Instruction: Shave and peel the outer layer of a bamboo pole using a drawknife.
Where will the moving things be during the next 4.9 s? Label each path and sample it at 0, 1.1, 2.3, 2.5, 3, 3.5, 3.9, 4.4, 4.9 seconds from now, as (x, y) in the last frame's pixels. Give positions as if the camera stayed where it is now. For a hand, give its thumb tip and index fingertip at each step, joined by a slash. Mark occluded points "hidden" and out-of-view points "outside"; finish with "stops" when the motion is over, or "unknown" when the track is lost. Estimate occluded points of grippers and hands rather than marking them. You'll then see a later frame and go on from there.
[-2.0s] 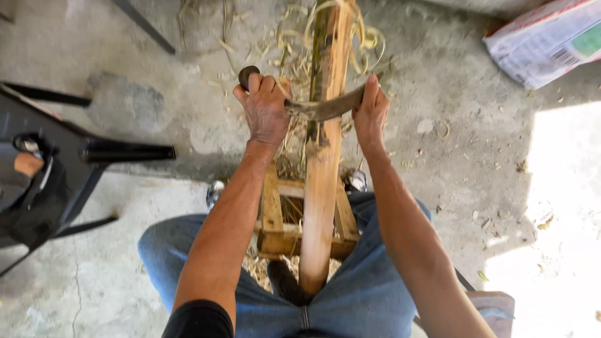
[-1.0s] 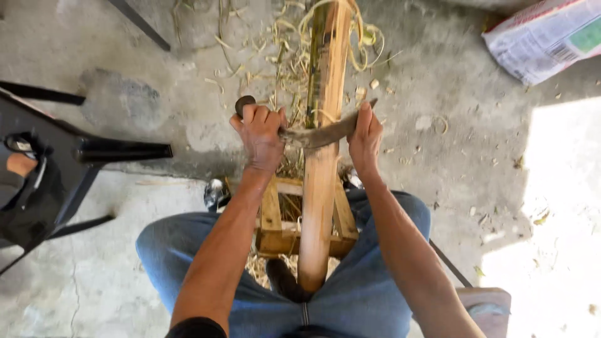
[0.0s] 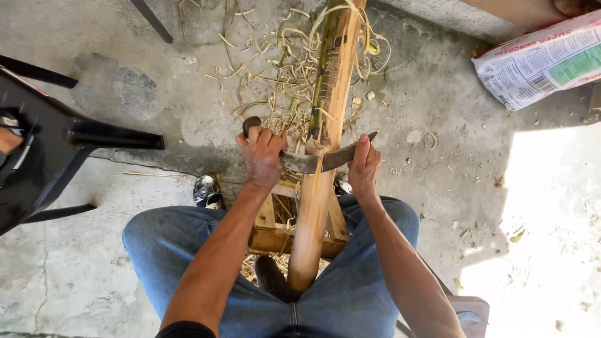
curved knife with dark handle: (306, 163) (301, 192) (302, 188) (309, 150) (306, 159) (301, 165) (301, 163) (303, 163) (310, 146)
left hand: (288, 137)/(283, 145) (282, 166)/(278, 173) (288, 159)/(281, 167) (291, 128)/(288, 136) (287, 133)/(284, 144) (274, 133)/(274, 130) (281, 136)/(283, 141) (282, 134)/(282, 140) (292, 116)/(291, 122)
right hand: (365, 137)/(355, 160) (348, 177)/(352, 173) (361, 160)/(346, 176) (367, 130)/(354, 152) (364, 135)/(352, 156) (366, 131)/(354, 149) (363, 133)/(349, 154) (363, 134)/(352, 155) (369, 120)/(356, 141)

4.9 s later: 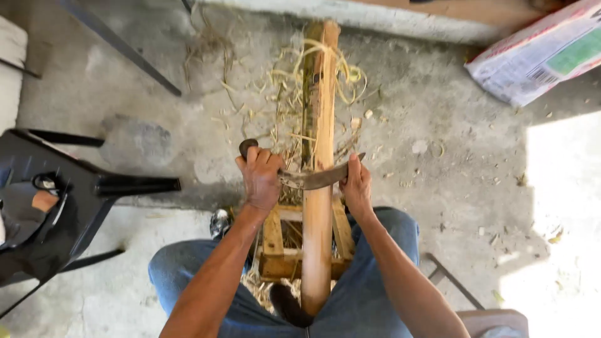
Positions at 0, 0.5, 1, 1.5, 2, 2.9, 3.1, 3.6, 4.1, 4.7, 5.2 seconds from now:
curved knife with dark handle: (302, 181) (296, 176) (298, 100) (299, 157) (305, 85) (299, 48) (295, 59) (267, 189) (286, 191) (285, 215) (250, 247)
partly peeled bamboo pole: (317, 175) (317, 175) (317, 175) (317, 175) (317, 175) (317, 175) (317, 175) (310, 187) (330, 190) (337, 196) (347, 193)
left hand: (281, 157)/(281, 163) (275, 153)/(275, 159) (276, 83)/(279, 84) (281, 129)/(279, 134) (279, 74)/(283, 76) (279, 16)/(279, 24) (272, 62)/(269, 70) (288, 202)/(294, 210) (302, 208)/(305, 223) (297, 216)/(301, 232) (264, 268)/(249, 273)
right hand: (355, 149)/(347, 170) (348, 152)/(342, 171) (358, 67)/(349, 91) (358, 134)/(349, 156) (361, 69)/(352, 89) (363, 15)/(355, 43) (368, 47)/(356, 73) (289, 208)/(317, 187) (322, 221)/(320, 199) (326, 218)/(329, 196) (322, 272)/(346, 237)

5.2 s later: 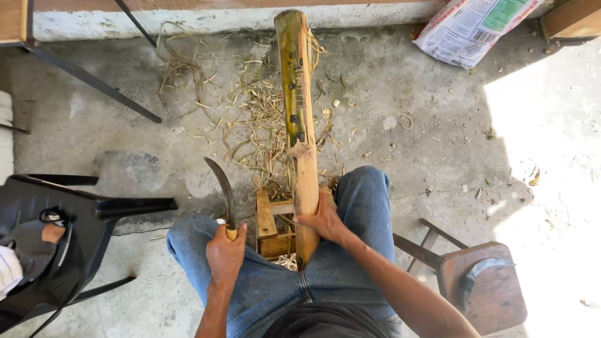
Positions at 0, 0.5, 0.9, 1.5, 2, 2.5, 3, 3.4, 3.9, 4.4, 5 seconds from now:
curved knife with dark handle: (230, 211) (205, 215) (239, 206) (291, 217) (292, 217) (288, 198) (289, 197) (289, 172) (288, 191) (286, 192) (289, 168)
left hand: (245, 228)/(233, 234) (214, 229)/(203, 236) (241, 215)/(229, 212) (270, 219)/(270, 213) (275, 194)/(269, 199) (272, 192)/(272, 187) (267, 178)/(270, 182) (272, 162)/(270, 164) (270, 176)/(270, 180) (267, 176)/(266, 178) (265, 163)/(268, 165)
right hand: (295, 220)/(314, 191) (363, 195)/(393, 169) (365, 181)/(383, 170) (349, 182)/(338, 195) (340, 185)/(334, 198) (337, 163)/(330, 175) (337, 160)/(332, 170) (338, 137)/(330, 150) (337, 154)/(333, 162) (333, 151)/(328, 163) (337, 130)/(331, 143)

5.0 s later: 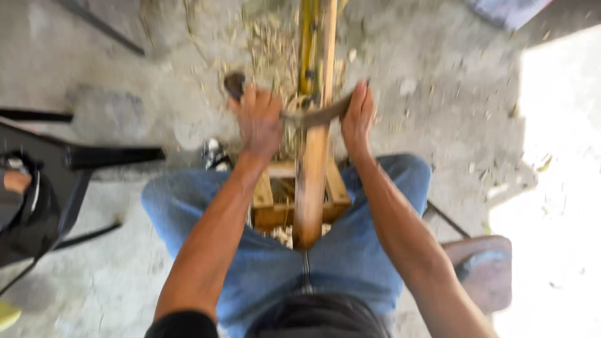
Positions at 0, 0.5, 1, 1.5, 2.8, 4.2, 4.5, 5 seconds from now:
curved knife with dark handle: (300, 119) (301, 117) (304, 114) (303, 119) (299, 114) (299, 111) (292, 143) (297, 86)
left hand: (271, 112)/(275, 114) (278, 117)/(279, 115) (285, 101)/(287, 105) (285, 107)/(289, 108) (286, 105)/(289, 105) (285, 101)/(287, 105) (279, 125)/(282, 125) (287, 66)/(287, 75)
right hand: (362, 77)/(351, 93) (363, 89)/(353, 100) (364, 91)/(356, 96) (364, 93)/(353, 105) (361, 92)/(345, 108) (358, 89)/(344, 104) (350, 113)/(337, 124) (357, 56)/(346, 69)

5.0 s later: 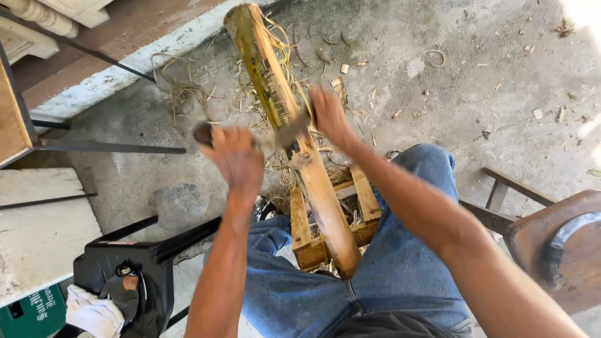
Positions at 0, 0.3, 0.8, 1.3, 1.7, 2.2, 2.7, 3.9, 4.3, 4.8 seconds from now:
curved knife with dark handle: (269, 141) (290, 180) (276, 139) (280, 161) (281, 178) (282, 168) (274, 141) (272, 132) (280, 148) (276, 139)
left hand: (250, 133)/(252, 140) (275, 173)/(274, 179) (260, 136)/(261, 148) (263, 156)/(262, 163) (262, 169)/(264, 173) (265, 152)/(265, 163) (253, 139)/(253, 146) (245, 113)/(244, 121) (257, 143)/(258, 146) (260, 133)/(254, 140)
right hand: (313, 87)/(313, 100) (341, 139)/(338, 154) (328, 103)/(324, 123) (326, 121)/(322, 140) (332, 134)/(329, 151) (332, 128)/(326, 138) (325, 103)/(323, 120) (327, 82)/(322, 107) (322, 86)/(321, 107) (315, 76)/(320, 98)

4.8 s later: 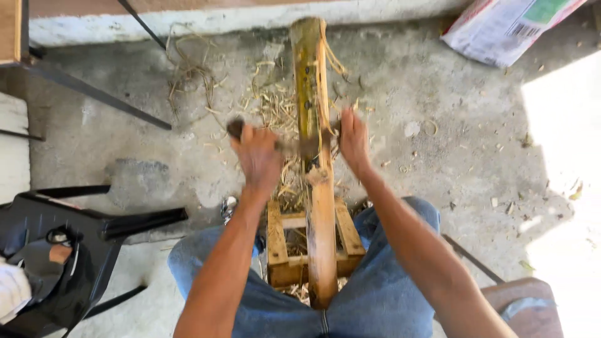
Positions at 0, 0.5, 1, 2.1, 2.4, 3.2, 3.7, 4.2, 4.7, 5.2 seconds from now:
curved knife with dark handle: (295, 147) (282, 71) (290, 153) (292, 74) (293, 85) (293, 13) (286, 45) (225, 121) (263, 200) (280, 199)
partly peeled bamboo pole: (317, 175) (317, 175) (317, 175) (317, 175) (317, 175) (317, 175) (317, 175) (317, 175) (300, 167) (315, 166)
left hand: (285, 137)/(278, 141) (266, 59)/(266, 66) (270, 138)/(272, 138) (277, 54)/(273, 62) (274, 65)/(274, 76) outside (264, 26)/(265, 32) (246, 132)/(240, 137) (284, 204)/(291, 212) (293, 205)/(303, 220)
right hand: (347, 107)/(342, 127) (346, 39)/(337, 60) (351, 128)/(343, 151) (355, 56)/(336, 80) (353, 68)/(335, 90) (353, 5)/(343, 31) (345, 26)/(337, 49) (373, 75)/(368, 88) (280, 191)/(310, 165) (300, 192)/(307, 169)

